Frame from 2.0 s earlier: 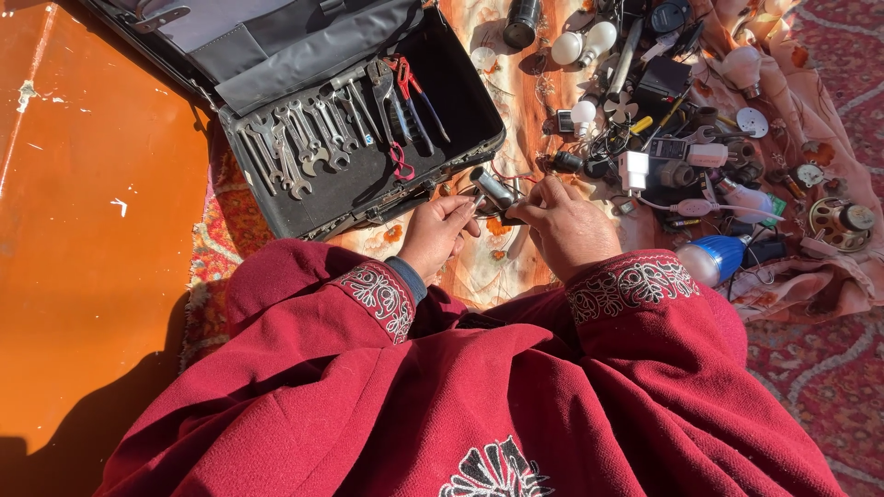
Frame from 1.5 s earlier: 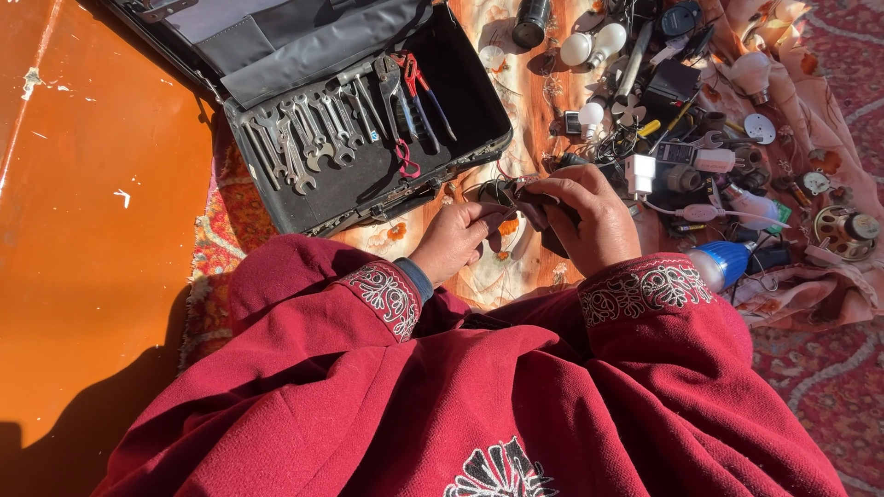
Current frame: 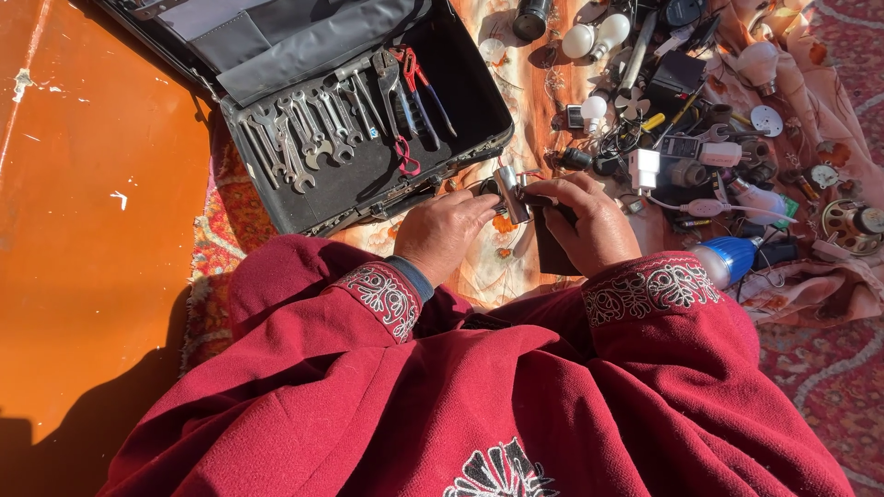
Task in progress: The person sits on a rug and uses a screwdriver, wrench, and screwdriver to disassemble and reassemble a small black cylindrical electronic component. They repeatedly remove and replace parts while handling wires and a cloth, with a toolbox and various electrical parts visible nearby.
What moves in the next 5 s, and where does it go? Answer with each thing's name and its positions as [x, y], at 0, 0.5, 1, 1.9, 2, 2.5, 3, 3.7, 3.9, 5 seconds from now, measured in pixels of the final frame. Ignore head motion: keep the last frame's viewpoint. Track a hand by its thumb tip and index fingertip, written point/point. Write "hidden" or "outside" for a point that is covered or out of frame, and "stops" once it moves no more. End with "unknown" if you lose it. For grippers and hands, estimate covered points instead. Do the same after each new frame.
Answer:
silver T-handle socket wrench: [510, 196] [505, 196] [481, 179] [480, 180] [467, 224] [490, 201] [485, 194] [451, 194] [447, 179] [335, 132]
dark brown piece of sandpaper: [551, 235] [543, 221] [535, 246] [530, 224] [528, 215] [506, 233] [512, 236] [516, 258] [511, 251] [511, 289]
left hand: [490, 214]/[496, 201] [484, 225]/[492, 217] [464, 198]/[466, 189] [472, 191]/[478, 190] [477, 193]/[484, 192] [500, 200]/[498, 201] [500, 213]/[478, 194] [452, 188]/[448, 167] [452, 180]/[438, 154] [362, 141]/[360, 132]
right hand: [547, 211]/[530, 186] [546, 199]/[522, 188] [528, 224]/[501, 216] [522, 202]/[525, 173] [535, 198]/[539, 170] [485, 217]/[496, 188] [497, 231]/[494, 195] [491, 249]/[487, 232] [482, 245]/[482, 225] [360, 154]/[364, 162]

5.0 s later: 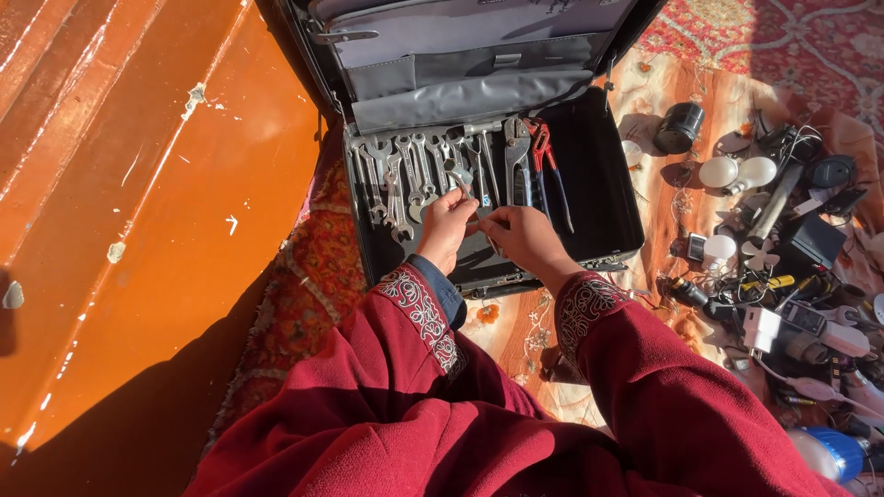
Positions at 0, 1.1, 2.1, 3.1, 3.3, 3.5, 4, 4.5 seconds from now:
silver T-handle socket wrench: [466, 193] [441, 135] stops
silver open-ended wrench: hidden hidden [863, 314] [863, 314] [863, 314] [863, 314] [853, 329] [863, 403]
white plug-in charger: [761, 329] [761, 329] [761, 329] [666, 348] stops
pale pink power adapter: [845, 340] [845, 340] [845, 340] [845, 340] [842, 323] [842, 321] [834, 316] [834, 316]
small black mobile phone: [805, 319] [805, 319] [805, 319] [805, 319] [805, 319] [797, 312] [783, 325] [768, 341]
left hand: [478, 201]/[474, 188] [457, 184]/[445, 176] [607, 371]/[617, 371] [608, 379]/[608, 373] [607, 384]/[606, 381] [603, 383]/[603, 380] [612, 381]/[612, 381] [656, 369]/[663, 387]
right hand: [484, 223]/[482, 230] [479, 193]/[475, 189] [772, 343]/[783, 330] [685, 332]/[686, 306] [848, 303]/[857, 291] [833, 305]/[839, 315] [804, 332]/[809, 338] [754, 365]/[740, 355]

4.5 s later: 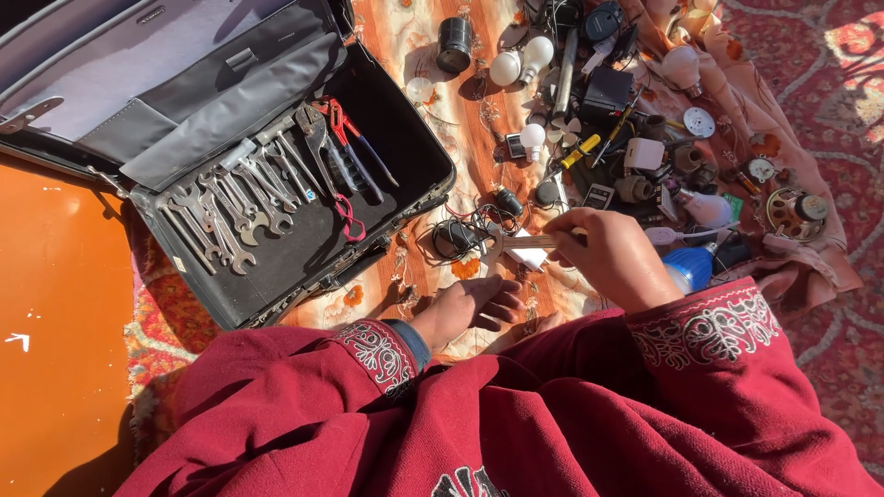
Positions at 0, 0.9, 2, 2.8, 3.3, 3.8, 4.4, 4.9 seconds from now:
dark brown piece of sandpaper: hidden hidden [511, 220] [486, 228] [549, 189] [490, 226] [509, 215] [525, 213]
silver open-ended wrench: [532, 242] [380, 230] [468, 275] [462, 275] [477, 277] [477, 289] [460, 269] [470, 267]
left hand: [502, 277]/[522, 288] [391, 242]/[404, 235] [461, 276]/[472, 264] [451, 279]/[462, 273] [464, 283]/[473, 260] [472, 283]/[484, 264] [453, 277]/[464, 254] [460, 279]/[470, 255]
right hand: [555, 236]/[549, 232] [478, 284]/[479, 285] [505, 234]/[518, 214] [480, 243]/[497, 232] [539, 206]/[564, 204] [493, 247]/[498, 229] [502, 239]/[517, 225] [521, 221]/[537, 209]

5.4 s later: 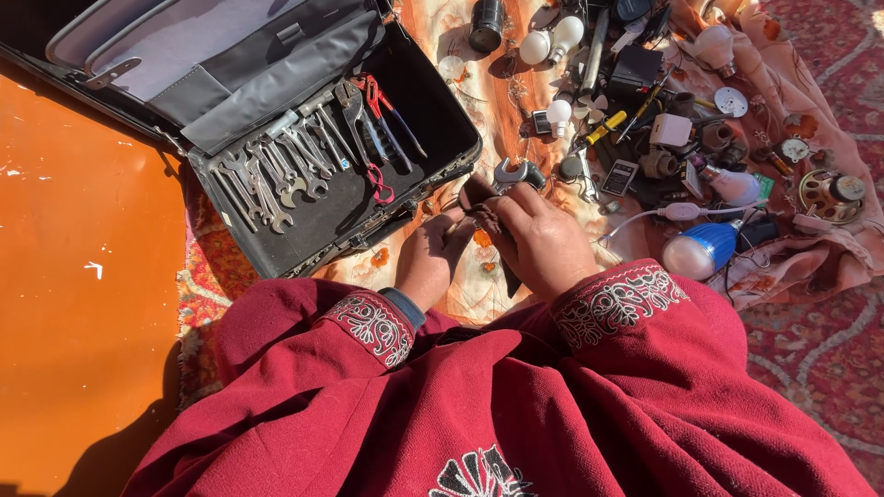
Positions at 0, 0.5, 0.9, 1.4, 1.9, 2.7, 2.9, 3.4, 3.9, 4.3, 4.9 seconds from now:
dark brown piece of sandpaper: [488, 221] [546, 187] [518, 187] [552, 182] [475, 228] [555, 163] [483, 213] [545, 195] [465, 221] [541, 167] [490, 202]
silver open-ended wrench: [486, 203] [485, 211] [477, 217] [491, 216] [484, 202] [474, 206] [485, 212] [484, 216] [467, 191] [474, 205] [468, 220]
left hand: [473, 228]/[473, 214] [477, 232]/[479, 204] [466, 239]/[464, 214] [476, 241]/[479, 214] [468, 234]/[457, 225] [466, 233]/[463, 207] [465, 242]/[458, 227] [465, 244]/[466, 222] [457, 218]/[450, 213] [467, 225]/[467, 202] [472, 239]/[475, 215]
right hand: [489, 226]/[491, 207] [541, 188]/[554, 174] [522, 202]/[528, 183] [549, 181]/[562, 168] [481, 242]/[479, 222] [546, 171]/[566, 162] [488, 224]/[489, 207] [542, 193]/[553, 183] [471, 236]/[469, 215] [536, 169]/[551, 156] [497, 215]/[491, 194]

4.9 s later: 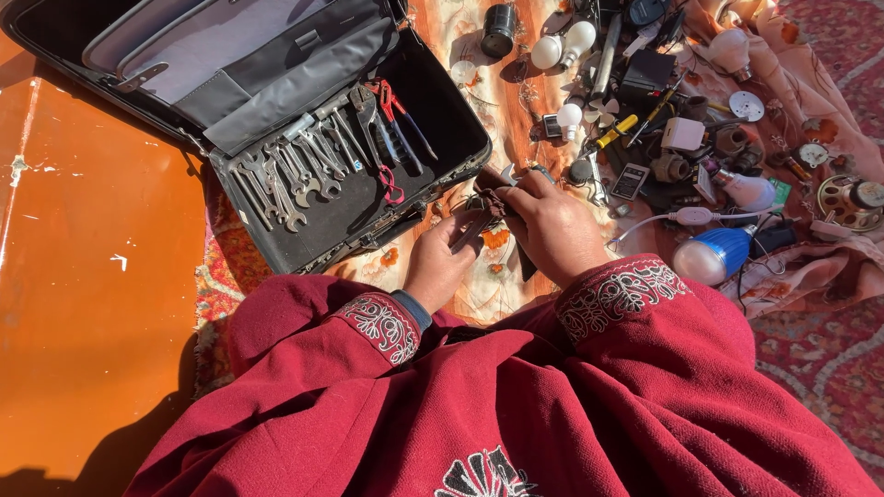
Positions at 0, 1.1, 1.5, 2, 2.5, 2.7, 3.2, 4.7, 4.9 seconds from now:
dark brown piece of sandpaper: [499, 203] [525, 226] [485, 224] [537, 192] [467, 232] [493, 202] [545, 178] [512, 192] [544, 181]
silver open-ended wrench: [477, 221] [444, 211] [500, 200] [508, 232] [502, 207] [497, 208] [481, 197] [486, 228] [494, 223]
left hand: [480, 240]/[484, 216] [486, 220]/[495, 214] [499, 243]/[490, 253] [498, 265]/[502, 261] [492, 248]/[496, 246] [491, 243]/[498, 239] [467, 226]/[480, 226] [484, 251]/[468, 250] [477, 247]/[474, 243]
right hand: [506, 215]/[500, 195] [503, 218]/[506, 232] [489, 237]/[481, 222] [531, 191]/[542, 178] [476, 248]/[468, 223] [494, 214]/[495, 192] [537, 173]/[554, 162] [507, 196]/[510, 175] [535, 183]/[545, 163]

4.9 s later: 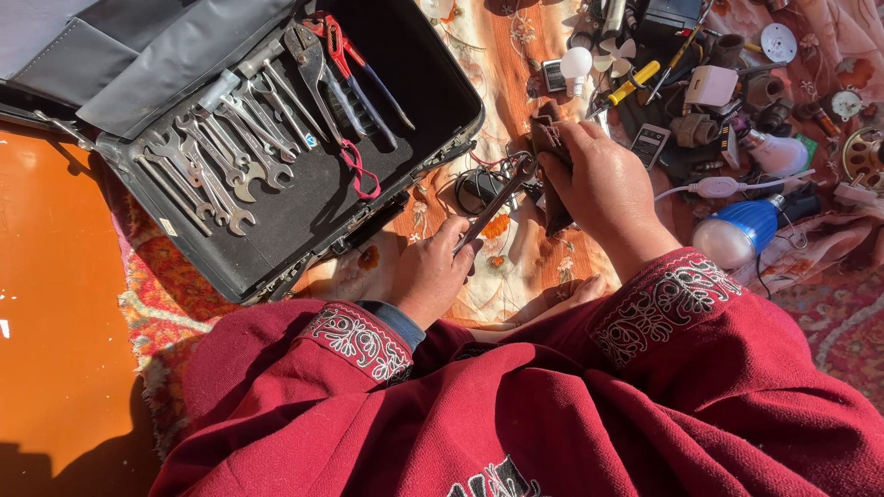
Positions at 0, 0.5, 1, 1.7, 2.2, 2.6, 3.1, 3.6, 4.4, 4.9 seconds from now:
dark brown piece of sandpaper: [551, 159] [459, 221] [538, 153] [485, 195] [560, 131] [472, 185] [556, 113] [459, 204] [579, 123] [507, 153]
silver open-ended wrench: [490, 210] [483, 200] [483, 200] [483, 191] [474, 192] [475, 190] [478, 198] [477, 175] [480, 180] [470, 193]
left hand: [472, 242]/[467, 235] [457, 228]/[450, 220] [462, 231]/[465, 211] [453, 213]/[470, 208] [449, 213]/[462, 206] [451, 210]/[469, 204] [455, 216]/[476, 199] [468, 223]/[469, 215] [463, 220]/[464, 187] [460, 224]/[449, 199]
right hand: [541, 161]/[553, 135] [472, 236]/[455, 202] [538, 164]/[546, 126] [491, 206]/[480, 172] [552, 147]/[566, 110] [491, 210]/[472, 172] [560, 133]/[566, 104] [487, 235]/[465, 202] [578, 134]/[585, 102] [520, 178]/[510, 143]

